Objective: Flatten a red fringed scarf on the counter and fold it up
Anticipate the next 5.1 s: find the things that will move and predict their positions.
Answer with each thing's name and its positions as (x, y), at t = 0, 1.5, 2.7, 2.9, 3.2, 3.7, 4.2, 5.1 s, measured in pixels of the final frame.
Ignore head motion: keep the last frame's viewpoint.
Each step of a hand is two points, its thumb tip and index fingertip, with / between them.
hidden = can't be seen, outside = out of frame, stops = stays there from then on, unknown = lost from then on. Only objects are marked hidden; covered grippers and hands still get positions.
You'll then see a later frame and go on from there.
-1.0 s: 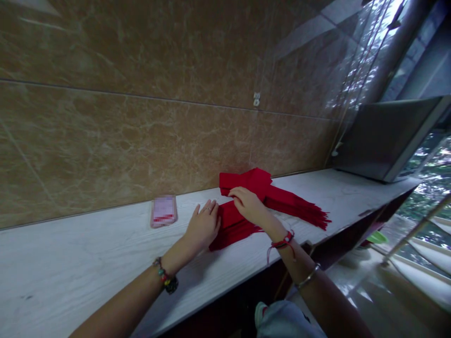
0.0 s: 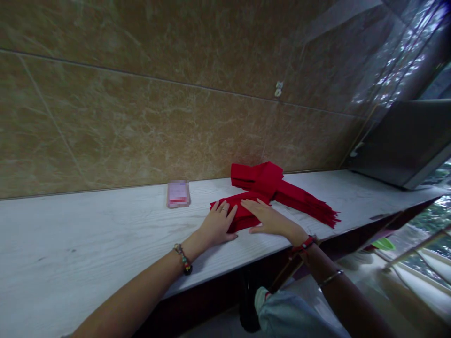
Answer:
red fringed scarf: (240, 211) (151, 223) (133, 240) (134, 241) (131, 240) (126, 236) stops
left hand: (236, 233)/(236, 206) (140, 235)/(155, 210) (41, 258)/(73, 239) (37, 268)/(62, 255) (78, 250)/(82, 237) (162, 248)/(169, 246) (166, 241)/(173, 237) (165, 243)/(171, 243)
right hand: (251, 225)/(240, 204) (171, 217)/(165, 203) (204, 239)/(186, 236) (207, 234)/(190, 233) (207, 238)/(192, 232) (207, 235)/(196, 235) stops

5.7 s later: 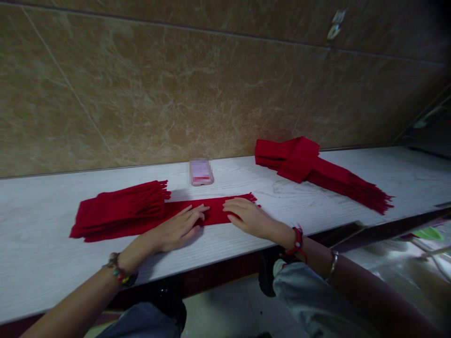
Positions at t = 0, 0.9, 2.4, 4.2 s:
red fringed scarf: (161, 211) (157, 213) (149, 218) (156, 214)
left hand: (198, 226)/(206, 222) (209, 216)/(214, 202) (76, 209)/(84, 213) (71, 196)/(60, 181)
right hand: (227, 218)/(220, 213) (241, 214)/(237, 218) (137, 187)/(140, 186) (218, 192)/(220, 193)

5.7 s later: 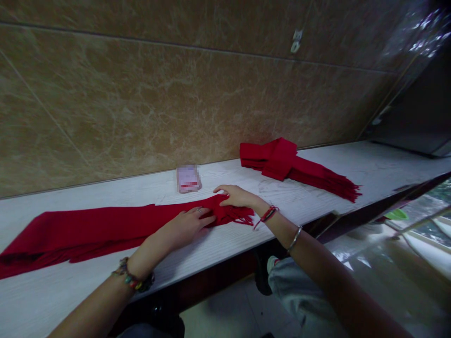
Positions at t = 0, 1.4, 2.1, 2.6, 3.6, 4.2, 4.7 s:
red fringed scarf: (134, 227) (144, 225) (141, 225) (141, 224) (142, 224) (132, 227) (130, 227)
left hand: (208, 228)/(216, 220) (208, 218)/(215, 206) (209, 219)/(211, 203) stops
right hand: (222, 204)/(213, 193) (254, 197)/(248, 204) (233, 195)/(226, 197) (245, 191)/(240, 195) (258, 205)/(258, 212) (242, 203)/(238, 191) (233, 221)/(228, 197)

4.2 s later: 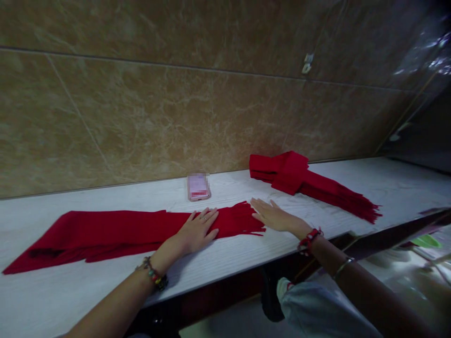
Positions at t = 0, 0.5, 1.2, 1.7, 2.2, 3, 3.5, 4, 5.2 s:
red fringed scarf: (144, 231) (144, 231) (145, 231) (161, 232) (191, 226) (196, 224) (181, 225) (178, 226) (177, 232)
left hand: (218, 231)/(218, 214) (217, 231)/(218, 214) (217, 231)/(217, 214) (142, 217)/(139, 198) (83, 247)/(81, 232) (57, 243)/(59, 224) unknown
right hand: (252, 215)/(248, 203) (243, 233)/(238, 207) (264, 228)/(250, 201) (195, 240)/(191, 216) (228, 233)/(219, 215) (240, 227)/(231, 211) (239, 228)/(230, 211) (228, 236)/(218, 217) (233, 235)/(221, 217)

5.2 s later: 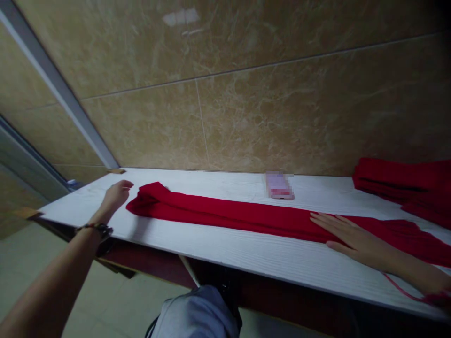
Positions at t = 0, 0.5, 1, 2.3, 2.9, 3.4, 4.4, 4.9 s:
red fringed scarf: (257, 217) (253, 215) (249, 214) (239, 212) (257, 215) (260, 213) stops

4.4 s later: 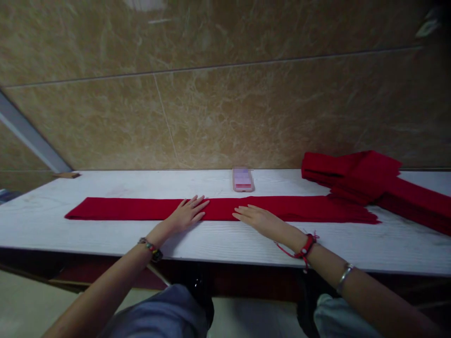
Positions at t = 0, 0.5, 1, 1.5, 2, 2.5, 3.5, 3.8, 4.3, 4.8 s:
red fringed scarf: (222, 209) (223, 208) (227, 204) (232, 205) (231, 205) (234, 204) (225, 208) (222, 211) stops
right hand: (250, 219)/(233, 216) (298, 213)/(272, 206) (348, 211)/(325, 202) (351, 212)/(330, 205) (356, 212)/(333, 203) (285, 213)/(278, 198) (242, 219)/(238, 204) (229, 219)/(226, 202) (168, 225)/(163, 212) (169, 224)/(164, 212)

